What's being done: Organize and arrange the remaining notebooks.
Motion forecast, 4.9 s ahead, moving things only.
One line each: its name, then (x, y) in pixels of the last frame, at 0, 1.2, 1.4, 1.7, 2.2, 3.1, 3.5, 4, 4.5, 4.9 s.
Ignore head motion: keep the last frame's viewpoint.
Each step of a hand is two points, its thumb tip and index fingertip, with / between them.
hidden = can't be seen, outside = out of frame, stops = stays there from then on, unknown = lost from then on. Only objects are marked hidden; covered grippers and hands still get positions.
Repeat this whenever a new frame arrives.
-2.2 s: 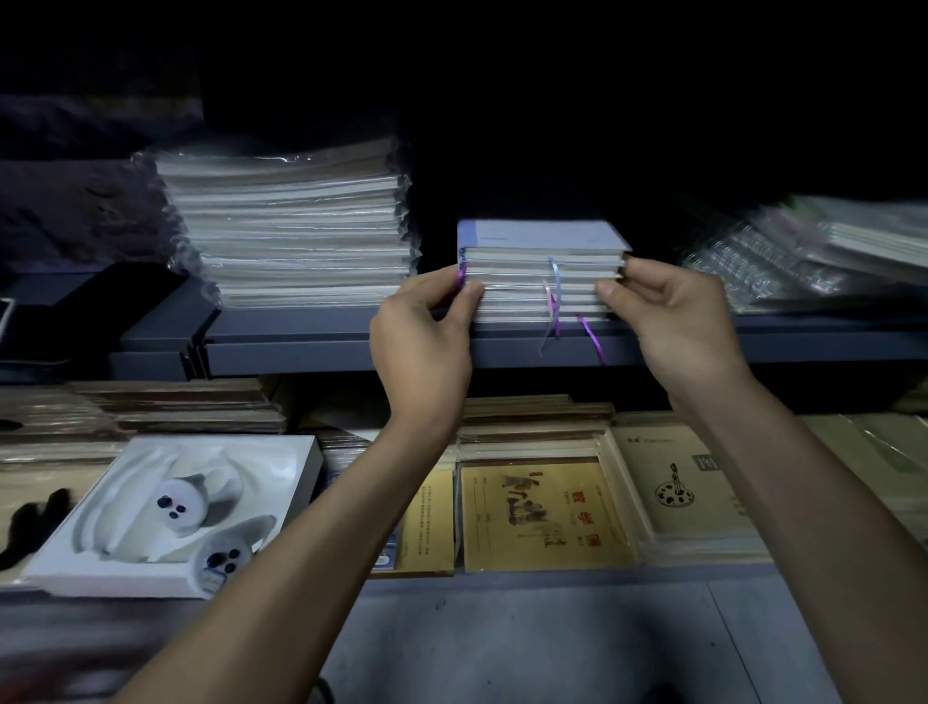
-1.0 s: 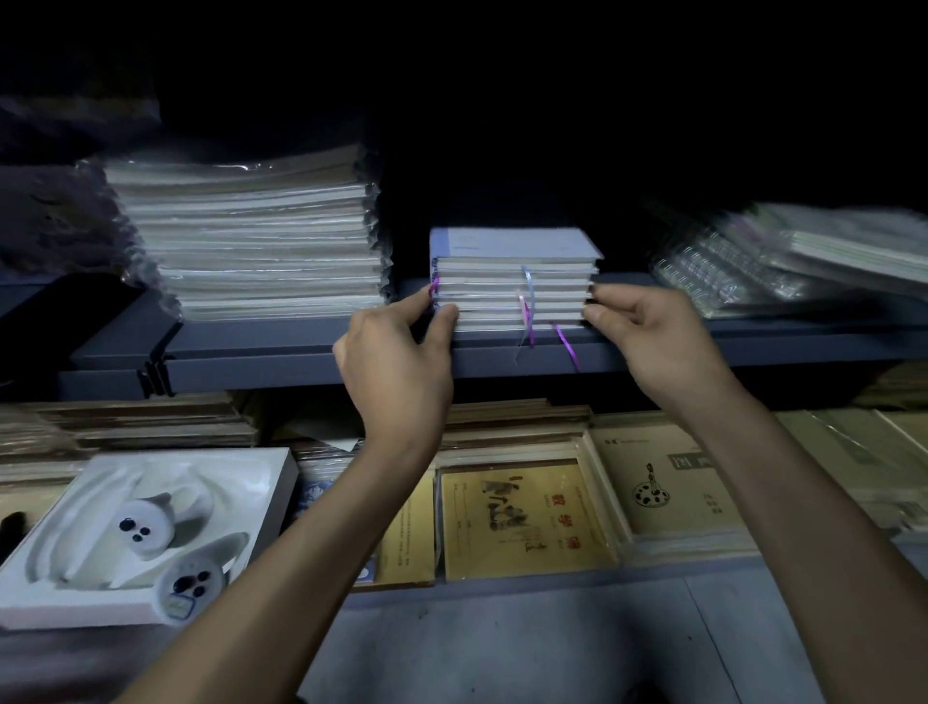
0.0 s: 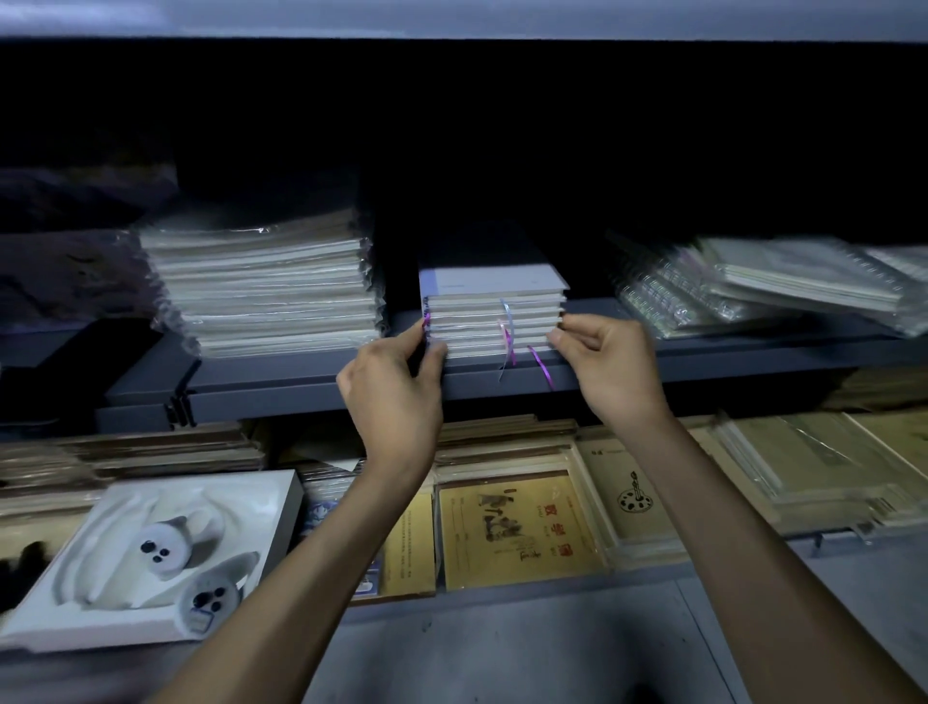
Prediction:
stack of lavender notebooks with ribbons: (493, 308) (484, 302) (484, 303) (484, 303) (481, 300) stops
left hand: (438, 335)/(422, 317) (447, 361)/(431, 328) (454, 363)/(408, 312) (465, 358)/(423, 322) (474, 375)/(430, 317) (450, 380)/(419, 317) (433, 455)/(430, 387) (510, 414)/(490, 353) (513, 394)/(485, 356) (504, 394)/(484, 356)
right hand: (551, 334)/(559, 314) (543, 334)/(561, 284) (545, 345)/(580, 295) (541, 346)/(546, 304) (534, 345)/(540, 300) (534, 355)/(544, 301) (565, 385)/(556, 322) (594, 431)/(572, 351) (596, 441)/(572, 352) (618, 448)/(588, 359)

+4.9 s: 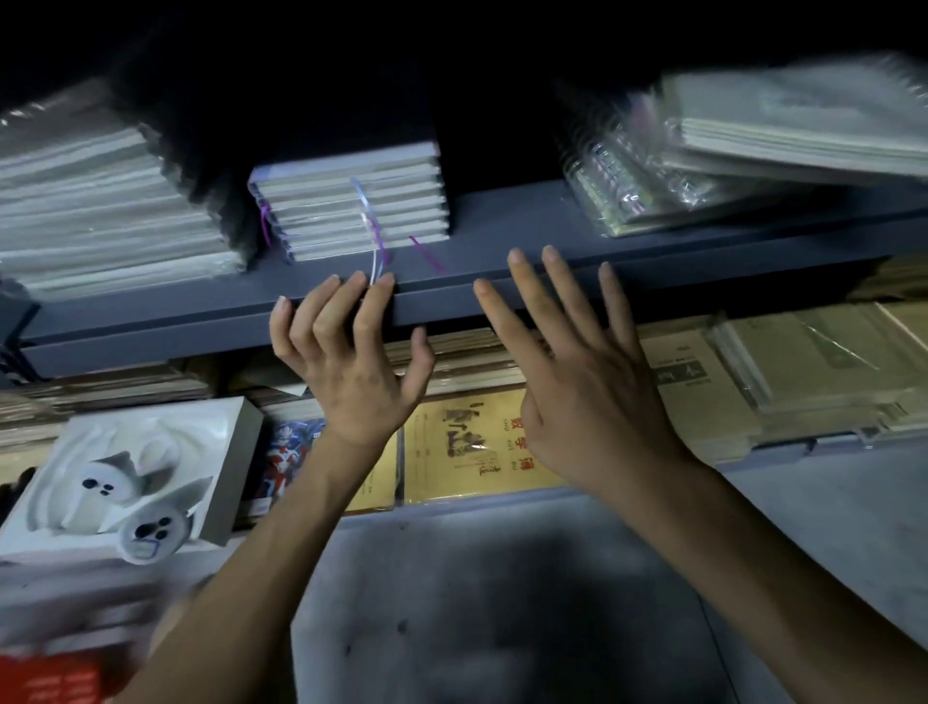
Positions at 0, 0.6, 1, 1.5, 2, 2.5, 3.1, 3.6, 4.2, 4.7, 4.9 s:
stack of plastic-wrapped cream spiral notebooks: (740, 145) (740, 145) (740, 145) (740, 145) (740, 145) (748, 145) (742, 144) (727, 130) (726, 141) (722, 142) (725, 130)
left hand: (415, 319)/(377, 275) (467, 325)/(417, 273) (492, 356)/(428, 275) (484, 390)/(439, 269) (484, 368)/(435, 267) (679, 173)/(611, 89) (699, 169)/(658, 86) (694, 138)/(664, 94) (679, 133)/(659, 91) (681, 126)/(662, 100) (694, 108)/(685, 79)
right hand: (542, 381)/(496, 274) (601, 345)/(576, 258) (657, 398)/(647, 297) (779, 374)/(804, 240) outside outside outside outside outside/(922, 76) (921, 95)/outside outside

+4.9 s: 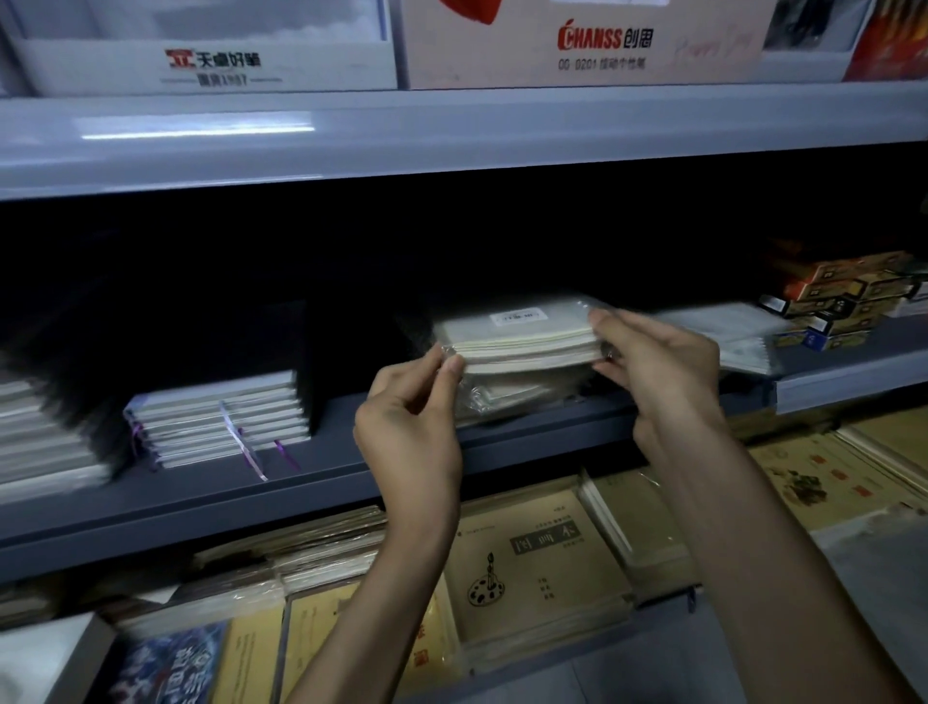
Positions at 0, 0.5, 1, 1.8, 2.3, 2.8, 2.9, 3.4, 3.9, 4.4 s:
stack of plastic-wrapped cream spiral notebooks: (516, 351) (498, 352) (504, 356) (505, 357) (505, 359) (503, 360) (502, 360) (491, 361) (487, 365) (470, 368)
left hand: (451, 361)/(446, 343) (485, 381)/(474, 358) (499, 389)/(482, 365) (454, 372)/(423, 340) (457, 384)/(428, 352) (473, 408)/(427, 385) (466, 404)/(430, 398) (447, 402)/(427, 388) (446, 432)/(422, 382) (404, 423)/(387, 378)
right hand: (594, 310)/(605, 308) (583, 307)/(588, 299) (598, 322)/(600, 312) (579, 309)/(589, 298) (575, 323)/(581, 313) (577, 337)/(569, 365) (575, 343)/(563, 364) (560, 358)/(558, 388) (553, 404)/(568, 393) (519, 429)/(514, 378)

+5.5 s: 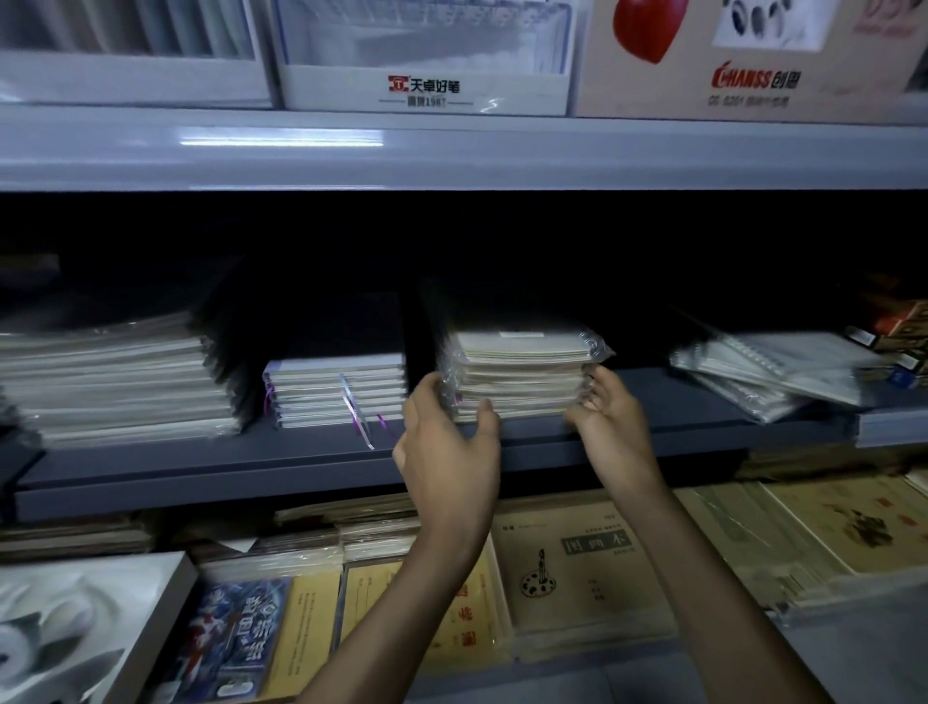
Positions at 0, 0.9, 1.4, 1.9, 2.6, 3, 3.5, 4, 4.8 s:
left hand: (482, 396)/(435, 366) (466, 366)/(443, 347) (469, 361)/(434, 333) (468, 361)/(441, 335) (480, 360)/(444, 337) (477, 363)/(444, 338) (464, 400)/(434, 362) (473, 395)/(454, 367) (478, 373)/(442, 346)
right hand: (565, 407)/(564, 369) (572, 360)/(590, 339) (573, 362)/(585, 341) (572, 363)/(583, 340) (570, 361)/(574, 347) (573, 366)/(576, 347) (579, 400)/(587, 362) (572, 415)/(578, 367) (574, 391)/(582, 351)

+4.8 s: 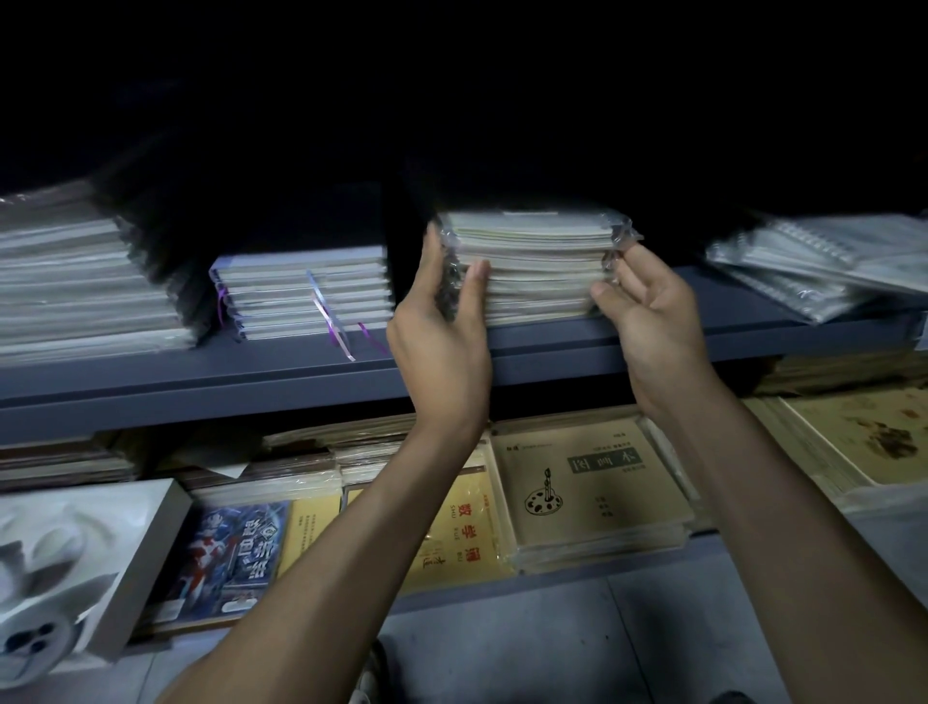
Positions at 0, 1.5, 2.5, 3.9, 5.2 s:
stack of plastic-wrapped cream spiral notebooks: (532, 264) (519, 262) (516, 261) (519, 253) (514, 254)
left hand: (477, 263)/(432, 233) (444, 302)/(432, 303) (450, 299)/(435, 283) (488, 287)/(418, 213) (468, 314)/(428, 237)
right hand: (594, 288)/(604, 241) (571, 305)/(592, 288) (557, 302)/(582, 283) (582, 300)/(619, 227) (573, 305)/(573, 259)

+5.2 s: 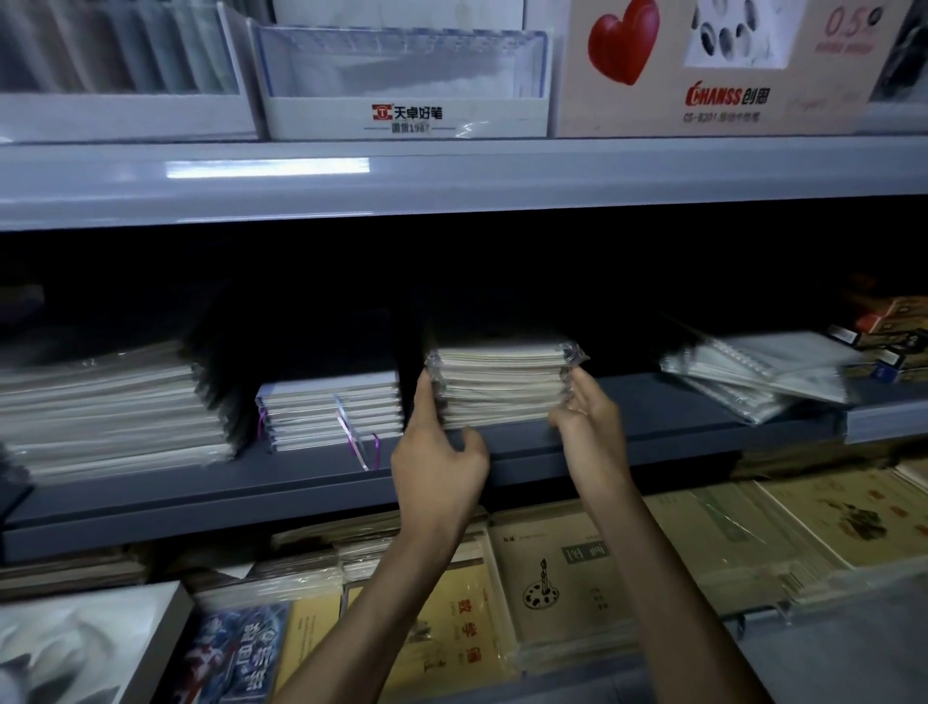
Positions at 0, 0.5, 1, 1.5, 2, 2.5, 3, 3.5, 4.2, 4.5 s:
small pile of white spiral notebooks: (758, 373) (758, 373) (758, 373) (758, 373) (758, 373) (758, 373) (758, 373) (755, 364) (725, 369) (721, 374)
left hand: (465, 427)/(431, 366) (470, 431)/(435, 358) (463, 442)/(456, 389) (470, 458)/(458, 394) (462, 439)/(434, 369) (465, 476)/(453, 432) (702, 486)/(686, 456) (770, 441)/(781, 413) (706, 429)/(693, 425) (694, 451)/(684, 444)
right hand: (551, 417)/(549, 377) (561, 426)/(576, 367) (575, 428)/(590, 372) (568, 446)/(565, 388) (560, 446)/(576, 370) (595, 463)/(592, 398) (781, 478)/(776, 427) (848, 475)/(828, 434) (846, 458)/(838, 417) (797, 444)/(819, 406)

